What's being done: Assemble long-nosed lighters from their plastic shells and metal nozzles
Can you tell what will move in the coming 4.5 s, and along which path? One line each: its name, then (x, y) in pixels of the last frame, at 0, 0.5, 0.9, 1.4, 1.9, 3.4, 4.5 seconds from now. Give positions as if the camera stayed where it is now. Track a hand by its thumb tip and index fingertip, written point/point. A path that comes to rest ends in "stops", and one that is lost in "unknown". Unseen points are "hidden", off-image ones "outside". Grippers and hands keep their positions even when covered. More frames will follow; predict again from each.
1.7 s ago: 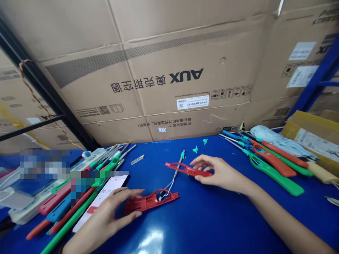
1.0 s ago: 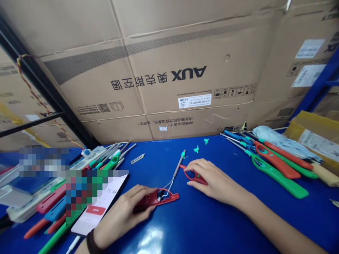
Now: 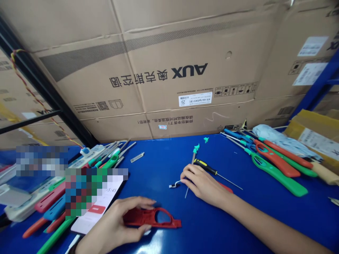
red lighter shell half (hollow base): (151, 218) (188, 212) (187, 212) (187, 212) (187, 212) (170, 212) (168, 209)
red lighter shell half (cover): (218, 186) (209, 183) (213, 181) (226, 165) (223, 164) stops
metal nozzle with green tip and wires: (192, 164) (191, 163) (188, 158) (183, 160) (189, 173) (199, 192) (202, 192)
black and yellow screwdriver: (208, 169) (206, 166) (204, 165) (208, 160) (212, 154) stops
left hand: (148, 226)/(157, 205) (188, 217)/(189, 200) (184, 175)/(186, 168) (167, 167)/(175, 168) (164, 179)/(170, 172) (163, 226)/(168, 202) (161, 225)/(169, 203)
right hand: (182, 179)/(180, 182) (195, 173)/(186, 165) (204, 178)/(202, 173) (200, 167)/(193, 156) (188, 176)/(179, 171) (190, 207)/(191, 204) (192, 204)/(195, 203)

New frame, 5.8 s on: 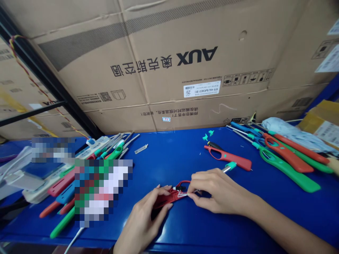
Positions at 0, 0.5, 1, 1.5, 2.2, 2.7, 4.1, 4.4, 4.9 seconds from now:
metal nozzle with green tip and wires: (207, 183) (207, 184) (206, 184) (206, 184) (205, 183) (206, 183) (203, 186) (204, 189) (203, 190)
left hand: (170, 205)/(171, 193) (168, 204)/(169, 185) (170, 204)/(171, 185) (170, 205)/(173, 185) (171, 205)/(180, 187) (171, 205)/(180, 187) (166, 203)/(176, 190) (157, 203)/(169, 189) (160, 209)/(170, 192)
right hand: (194, 194)/(193, 200) (194, 194)/(192, 200) (194, 195)/(192, 200) (191, 192)/(188, 197) (191, 191)/(189, 195) (192, 190)/(191, 195) (192, 196)/(185, 192) (186, 198)/(184, 196) (187, 197)/(184, 199)

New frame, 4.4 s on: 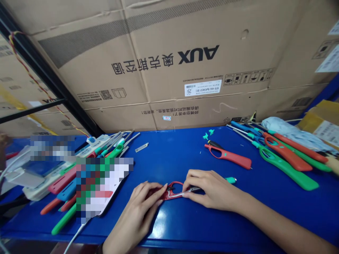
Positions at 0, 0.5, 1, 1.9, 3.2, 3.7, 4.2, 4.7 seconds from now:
red lighter shell half (hollow base): (166, 193) (168, 196) (169, 198) (169, 195) (164, 195) (173, 199) (182, 203) (186, 203)
metal nozzle with green tip and wires: (204, 187) (203, 188) (200, 189) (201, 188) (198, 187) (210, 195) (222, 198) (226, 199)
left hand: (158, 201)/(170, 187) (160, 207)/(171, 190) (158, 210)/(178, 204) (163, 209)/(178, 200) (159, 205)/(172, 200) (170, 209)/(184, 205) (179, 213)/(194, 209) (154, 155)/(155, 152)
right hand: (187, 195)/(184, 194) (187, 195)/(185, 197) (186, 196)/(184, 198) (187, 195)/(183, 193) (194, 189)/(195, 193) (190, 204)/(188, 194) (192, 204)/(193, 204) (198, 203)/(184, 193)

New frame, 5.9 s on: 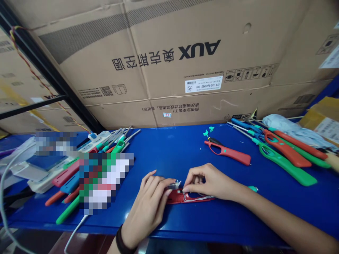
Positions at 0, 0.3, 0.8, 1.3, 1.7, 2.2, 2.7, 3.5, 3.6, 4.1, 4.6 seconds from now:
metal nozzle with green tip and wires: (224, 193) (224, 193) (224, 193) (224, 193) (224, 193) (224, 193) (224, 193) (222, 190) (222, 190) (226, 188) (226, 183)
small clear gas tank: (171, 186) (172, 187) (172, 187) (173, 187) (173, 187) (173, 187) (172, 188) (172, 192) (172, 192) stops
left hand: (169, 190)/(177, 184) (169, 190)/(178, 184) (170, 191)/(178, 184) (169, 192)/(179, 186) (169, 191)/(179, 186) (169, 192)/(179, 186) (171, 193)/(178, 187) (165, 197)/(175, 190) (166, 196)/(175, 191) (171, 199)/(181, 197) (171, 199)/(177, 191)
right hand: (184, 191)/(185, 190) (187, 189)/(184, 188) (187, 189)/(186, 189) (187, 189)/(186, 189) (187, 189)/(187, 189) (187, 188)/(187, 189) (183, 185)/(185, 189) (185, 180)/(187, 182) (185, 182)/(187, 183) (185, 186)/(185, 188) (187, 189)/(183, 189)

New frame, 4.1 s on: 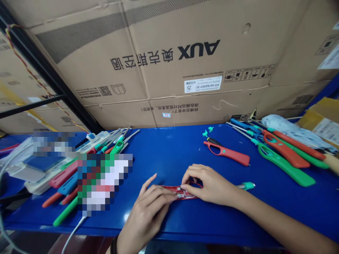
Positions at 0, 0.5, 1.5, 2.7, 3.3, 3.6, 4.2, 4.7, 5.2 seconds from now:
red lighter shell half (hollow base): (181, 193) (181, 194) (182, 195) (184, 196) (184, 196) (184, 197) (186, 199) (193, 202) (193, 202)
metal nozzle with green tip and wires: (225, 189) (225, 185) (224, 182) (224, 182) (223, 179) (221, 178) (224, 182) (227, 183) (228, 184)
small clear gas tank: (174, 194) (173, 195) (172, 196) (174, 197) (174, 198) (174, 199) (175, 201) (182, 205) (182, 205)
left hand: (169, 200)/(180, 199) (170, 200)/(176, 193) (167, 193)/(170, 195) (168, 202)/(177, 197) (164, 217)/(181, 200) (169, 223)/(185, 203) (172, 224)/(175, 191) (170, 218)/(174, 195) (174, 213)/(179, 195)
right hand: (184, 187)/(184, 189) (186, 190)/(182, 190) (187, 190)/(183, 190) (186, 190)/(183, 190) (186, 190)/(184, 190) (187, 190)/(183, 191) (186, 193)/(182, 193) (176, 215)/(174, 205) (178, 213)/(176, 209)

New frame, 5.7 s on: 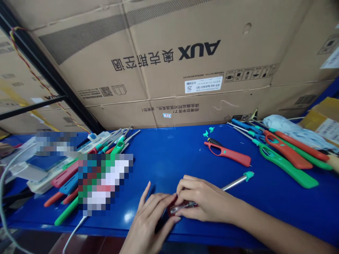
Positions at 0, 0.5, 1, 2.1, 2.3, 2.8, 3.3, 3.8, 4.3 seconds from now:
red lighter shell half (hollow base): (192, 204) (192, 200) (180, 190) (183, 186) (183, 186) (183, 186) (183, 186) (173, 183) (177, 176)
metal nozzle with green tip and wires: (230, 186) (230, 184) (216, 178) (228, 188) stops
small clear gas tank: (182, 207) (180, 206) (170, 193) hidden hidden hidden hidden hidden hidden
small green plastic trigger: (206, 134) (206, 134) (206, 134) (205, 133) (201, 132) (185, 146) (183, 155) (180, 180) (180, 179)
left hand: (175, 217)/(178, 198) (179, 222)/(175, 193) (171, 228)/(177, 199) (174, 200)/(183, 179) (175, 200)/(183, 179) (175, 199)/(183, 180) (169, 193)/(177, 180) (167, 190)/(171, 182) (167, 192)/(179, 185)
right hand: (178, 215)/(176, 209) (185, 175)/(180, 184) (196, 161)/(190, 174) (202, 135)/(203, 130) (196, 134)/(198, 131) (184, 150)/(187, 145) (185, 158)/(186, 157) (188, 181)/(185, 182) (189, 183)/(187, 187)

